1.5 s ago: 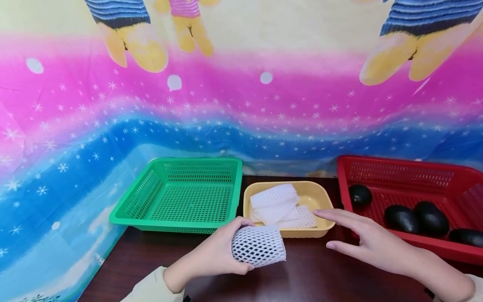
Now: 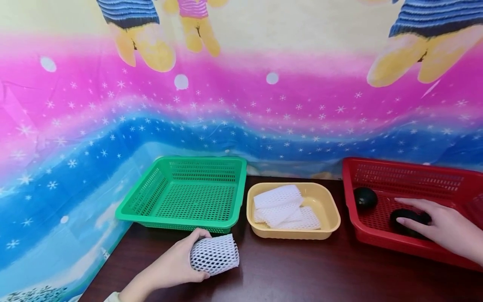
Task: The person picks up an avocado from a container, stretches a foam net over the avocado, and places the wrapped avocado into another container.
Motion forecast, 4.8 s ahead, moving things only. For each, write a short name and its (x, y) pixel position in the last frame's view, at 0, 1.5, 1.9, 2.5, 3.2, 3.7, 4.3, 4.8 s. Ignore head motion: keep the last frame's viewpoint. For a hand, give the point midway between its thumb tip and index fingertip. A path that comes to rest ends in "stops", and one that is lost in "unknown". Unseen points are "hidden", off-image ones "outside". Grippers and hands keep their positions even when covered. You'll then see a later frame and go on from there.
avocado wrapped in white foam net: (214, 255) (160, 185) (157, 185) (163, 192) (163, 199) (162, 200) (159, 203) (159, 205)
left hand: (213, 259) (162, 186) (158, 188) (164, 194) (161, 201) (163, 204) (160, 196) (166, 183)

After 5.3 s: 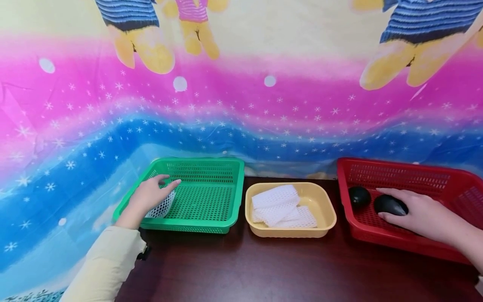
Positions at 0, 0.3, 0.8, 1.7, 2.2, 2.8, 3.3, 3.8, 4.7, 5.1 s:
dark avocado: (392, 207) (385, 209) (363, 215) (328, 238) (314, 248) (305, 258) stops
left hand: (177, 178) (189, 176) (215, 176) (260, 186) (274, 193) (279, 197) (273, 197) (270, 194) (266, 194) (265, 195)
right hand: (382, 205) (373, 208) (352, 212) (318, 237) (305, 249) (298, 259) (297, 259) (298, 255) (296, 258) (296, 253)

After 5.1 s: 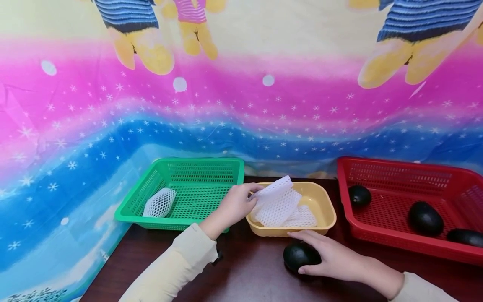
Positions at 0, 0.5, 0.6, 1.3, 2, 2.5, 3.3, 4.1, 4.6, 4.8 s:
white foam net sleeve: (273, 188) (272, 191) (272, 191) (276, 192) (278, 208) (282, 216) (276, 230) (269, 235) stops
left hand: (265, 194) (262, 199) (262, 199) (261, 201) (262, 216) (271, 224) (280, 228) (261, 224) stops
right hand: (295, 252) (298, 244) (299, 242) (308, 221) (307, 215) (296, 226) (292, 247) (300, 246) (297, 246) (292, 244)

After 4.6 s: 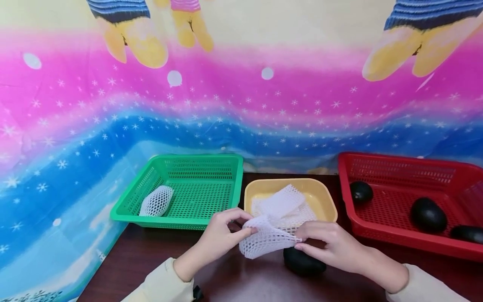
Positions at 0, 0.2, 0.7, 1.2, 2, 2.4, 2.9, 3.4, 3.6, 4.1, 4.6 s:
white foam net sleeve: (266, 237) (265, 236) (268, 245) (274, 247) (273, 247) (273, 244) (266, 245) (262, 239) (264, 247) (265, 243) (261, 234)
left hand: (259, 227) (263, 228) (267, 230) (259, 228) (261, 232) (276, 240) (269, 232) (258, 222) (268, 231) (277, 244) (270, 235)
right hand: (297, 248) (292, 246) (292, 253) (299, 250) (300, 250) (288, 249) (287, 257) (291, 256) (288, 257) (283, 249) (285, 234)

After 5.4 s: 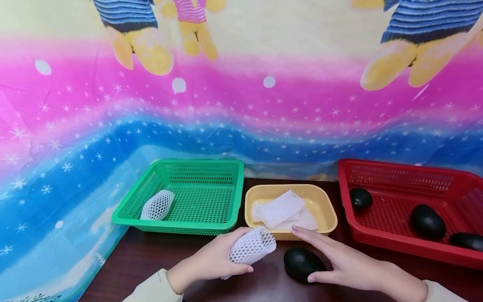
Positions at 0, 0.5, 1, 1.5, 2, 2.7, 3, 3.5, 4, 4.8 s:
dark avocado: (304, 264) (304, 264) (304, 264) (305, 257) (305, 253) (298, 257) (296, 254) (290, 251) (287, 249) (283, 251)
white foam net sleeve: (252, 247) (250, 246) (251, 247) (251, 248) (253, 249) (260, 254) (265, 253) (266, 251) (268, 249) (276, 253)
left hand: (258, 250) (256, 251) (257, 251) (257, 252) (259, 253) (266, 256) (271, 254) (275, 251) (277, 250) (282, 253)
right hand: (302, 255) (299, 264) (298, 265) (300, 259) (300, 254) (292, 258) (291, 255) (292, 252) stops

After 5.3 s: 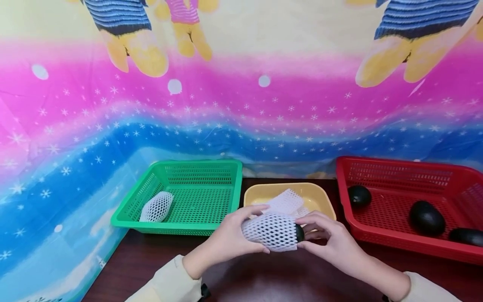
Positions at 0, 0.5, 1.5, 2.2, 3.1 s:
dark avocado: (278, 232) (277, 227) (279, 229) (277, 231) (261, 221)
white foam net sleeve: (271, 232) (269, 227) (279, 229) (281, 232) (264, 222)
left hand: (273, 230) (269, 225) (284, 231) (283, 233) (264, 223)
right hand: (298, 235) (301, 230) (303, 234) (309, 234) (373, 202)

